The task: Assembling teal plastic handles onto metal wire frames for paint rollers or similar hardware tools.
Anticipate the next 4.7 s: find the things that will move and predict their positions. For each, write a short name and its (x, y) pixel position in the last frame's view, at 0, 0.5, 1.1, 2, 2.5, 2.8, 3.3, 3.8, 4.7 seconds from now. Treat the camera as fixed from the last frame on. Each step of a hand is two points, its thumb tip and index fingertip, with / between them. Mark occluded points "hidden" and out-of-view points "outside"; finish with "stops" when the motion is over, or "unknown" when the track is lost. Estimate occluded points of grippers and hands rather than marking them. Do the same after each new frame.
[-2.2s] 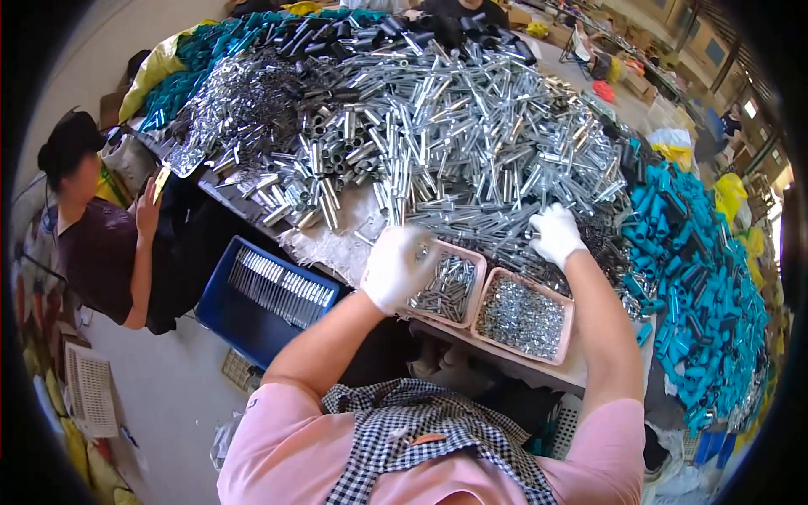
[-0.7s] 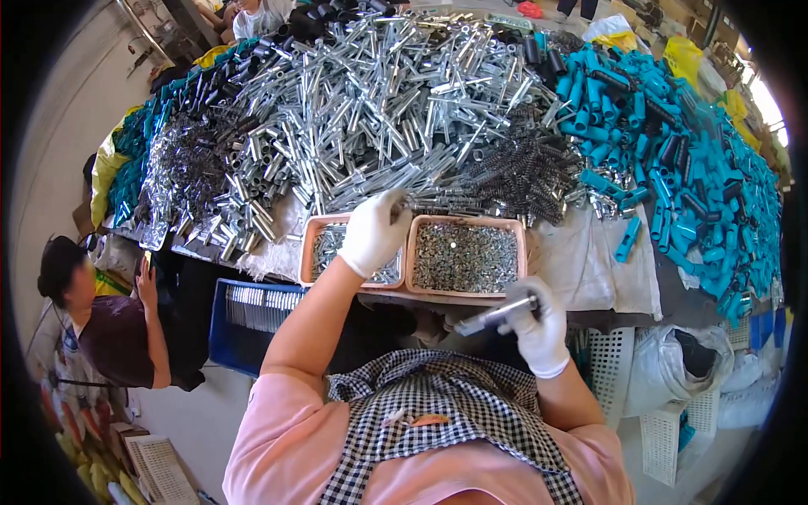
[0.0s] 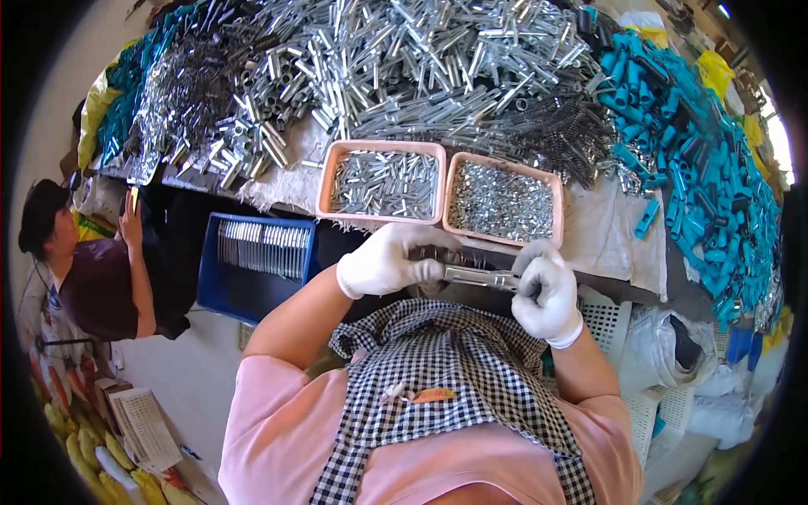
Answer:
slotted silver metal tube: (480, 276) (455, 281) (425, 292) (411, 267) (399, 284) (420, 283) (452, 288) (487, 294) (595, 299)
thin metal plunger rod: hidden hidden hidden hidden hidden (303, 237) (394, 260) hidden hidden
left hand: (443, 278)/(452, 250) (433, 303)/(434, 275) (424, 312)/(410, 295) (321, 241)/(320, 241) (314, 245)/(309, 246) (288, 225)/(288, 229) (386, 249)/(386, 247) (438, 264)/(450, 270) (629, 255)/(640, 233)
right hand: (521, 294)/(531, 291) (471, 287)/(471, 269) (428, 301)/(407, 271) (412, 289)/(416, 266) (401, 304)/(402, 276) (424, 297)/(427, 275) (457, 303)/(465, 281) (491, 314)/(503, 291) (586, 313)/(602, 299)

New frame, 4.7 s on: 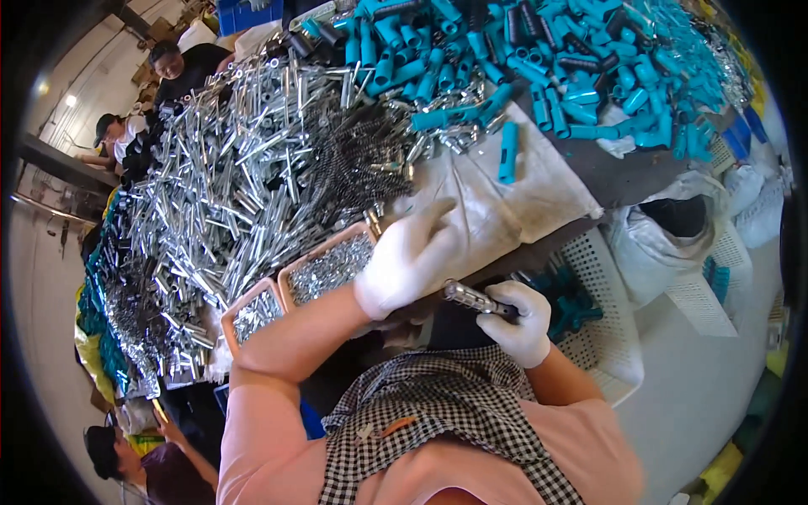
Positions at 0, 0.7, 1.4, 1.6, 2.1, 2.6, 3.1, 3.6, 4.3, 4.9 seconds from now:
slotted silver metal tube: (480, 300) (481, 289) (372, 378) (359, 384) hidden hidden hidden hidden hidden hidden
teal plastic sleeve: (508, 153) (392, 223) (353, 385) (350, 390) (341, 368) (343, 367) (357, 392) (377, 341) (363, 335) (367, 343)
left hand: (459, 246)/(462, 208) (379, 238)/(379, 215) (323, 383)/(333, 385) (331, 381)/(340, 386) (274, 296)/(274, 286) (326, 372)/(316, 369) (357, 411)/(342, 383) (341, 336)/(335, 296) (310, 292)/(315, 282) (337, 344)/(327, 337)
right hand: (480, 320)/(487, 296) (484, 309)/(491, 288) (372, 401)/(363, 366) (362, 406)/(347, 372) (351, 386)/(357, 369) (349, 383)/(350, 361) (366, 408)/(367, 385) (395, 364)/(386, 331) (394, 356)/(385, 323) (393, 356)/(386, 325)

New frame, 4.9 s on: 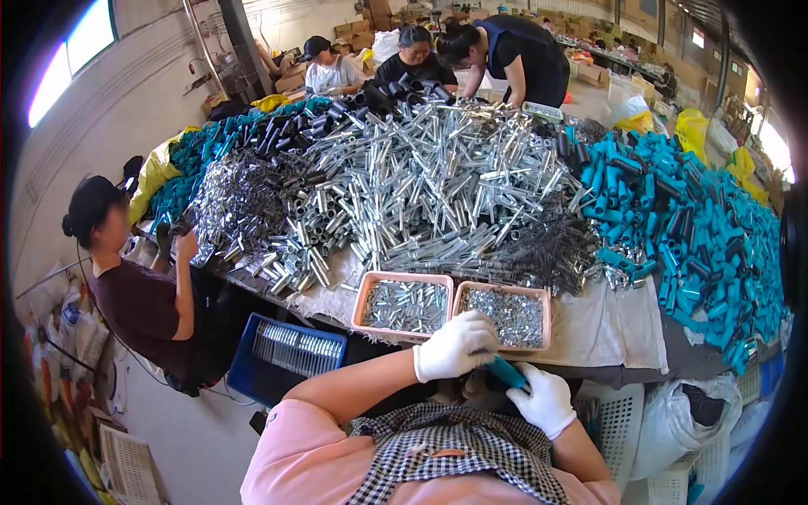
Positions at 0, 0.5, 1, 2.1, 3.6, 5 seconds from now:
slotted silver metal tube: hidden hidden hidden (532, 399) hidden (570, 328)
teal plastic sleeve: (506, 372) (508, 385) (496, 400) (521, 355) (486, 395) (571, 289)
left hand: (490, 360)/(490, 349) (486, 385)/(491, 369) (471, 400)/(483, 386) (467, 331)/(467, 328) (468, 405)/(472, 387) (573, 161)/(563, 146)
right hand: (509, 394)/(518, 369) (507, 403)/(512, 374) (497, 417)/(498, 369) (530, 378)/(524, 354) (495, 415)/(493, 381) (578, 304)/(565, 297)

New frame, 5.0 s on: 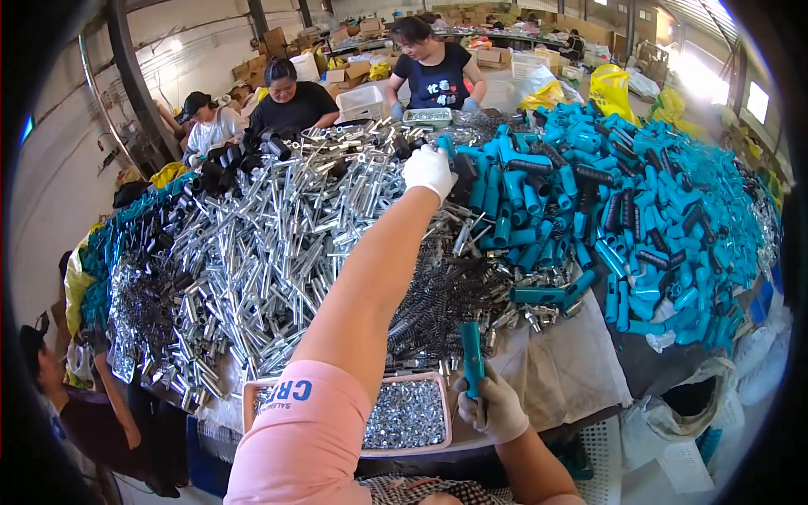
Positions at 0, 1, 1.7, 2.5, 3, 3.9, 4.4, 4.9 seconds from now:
slotted silver metal tube: (480, 407) outside outside hidden hidden hidden hidden hidden
teal plastic sleeve: (472, 359) (397, 481) (370, 502) (400, 462) (438, 457) (511, 438) hidden hidden
black ribbed grip: hidden (376, 449) (368, 467) (393, 464) (440, 460) (510, 439) (405, 393) (404, 402)
heap of teal and black handles: (638, 208) (638, 208) (638, 208) (638, 208) (638, 208) (638, 208) (638, 208) (666, 250)
left hand: (453, 176)/(437, 161) (356, 453)/(371, 423) (367, 472)/(383, 477) (392, 477)/(380, 458) (434, 473)/(433, 450) (514, 455)/(513, 432) (416, 414)/(412, 418) (416, 424)/(414, 422)
right hand: (483, 379)/(469, 366) (412, 487)/(384, 465) (449, 352)/(466, 329) (420, 474)/(411, 464) (474, 468)/(469, 447) (612, 434)/(626, 377) (733, 304)/(729, 299) (724, 268)/(718, 261)

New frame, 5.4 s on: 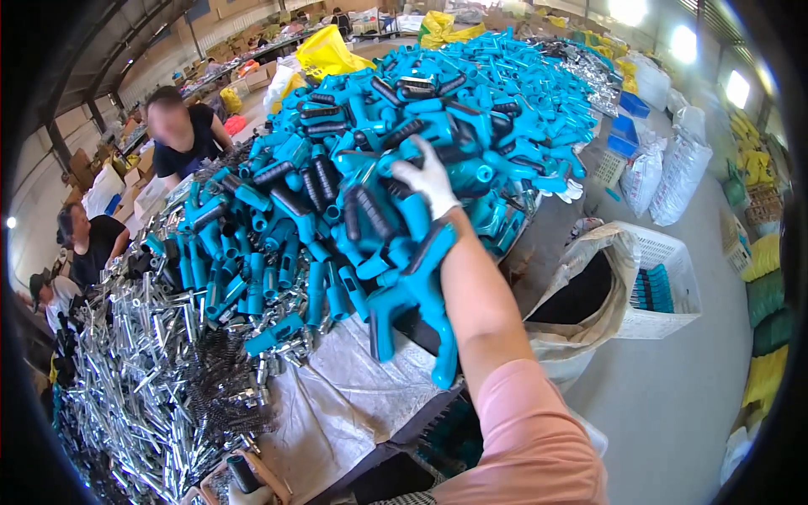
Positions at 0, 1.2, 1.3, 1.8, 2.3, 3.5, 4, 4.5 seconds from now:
black ribbed grip: (242, 475) (242, 483) (241, 485) (244, 485) (242, 480) outside outside outside
heap of teal and black handles: (404, 221) (335, 219) (326, 220) (283, 251) (243, 301) hidden hidden hidden
left hand: (266, 489)/(263, 488) (268, 503)/(262, 492) (268, 500)/(263, 489) (269, 500)/(264, 484) (268, 491)/(262, 483) outside outside outside
right hand: (385, 171)/(406, 142) (426, 148)/(440, 138) (427, 140)/(435, 130) (274, 182)/(278, 166) (202, 265)/(201, 211) (334, 327)/(331, 285) (288, 307)/(296, 273) (292, 299)/(298, 238)

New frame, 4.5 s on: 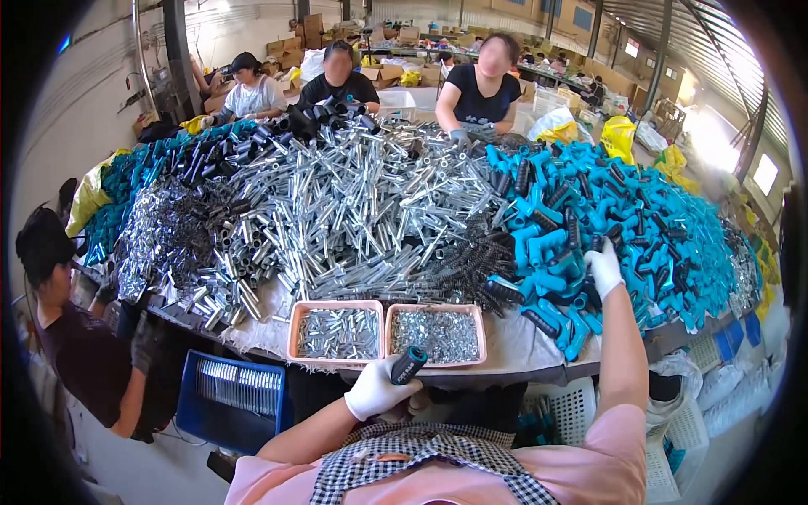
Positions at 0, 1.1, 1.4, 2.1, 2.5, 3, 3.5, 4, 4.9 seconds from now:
slotted silver metal tube: hidden hidden (329, 440) hidden hidden hidden hidden hidden (353, 378)
teal plastic sleeve: (409, 365) hidden hidden hidden hidden hidden hidden hidden (337, 408)
black ribbed grip: (408, 366) (401, 404) (388, 430) (399, 405) (405, 413) (405, 416) (379, 375) (396, 423) hidden
teal and black pistol handle: (598, 249) (455, 400) (443, 406) (447, 399) (457, 398) (444, 408) (423, 360) (442, 412) (327, 435)
left hand: (413, 387)/(403, 375) (396, 427)/(391, 407) (373, 458)/(380, 450) (376, 411)/(372, 400) (391, 414)/(389, 402) (391, 421)/(390, 410) (388, 396)/(383, 385) (383, 443)/(386, 432) (347, 393)/(361, 396)
right hand: (577, 258)/(588, 235) (455, 415)/(431, 400) (439, 426)/(420, 427) (454, 395)/(443, 366) (469, 356)/(451, 337) (461, 379)/(441, 360) (449, 384)/(430, 358) (441, 409)/(414, 401) (427, 302)/(423, 286)

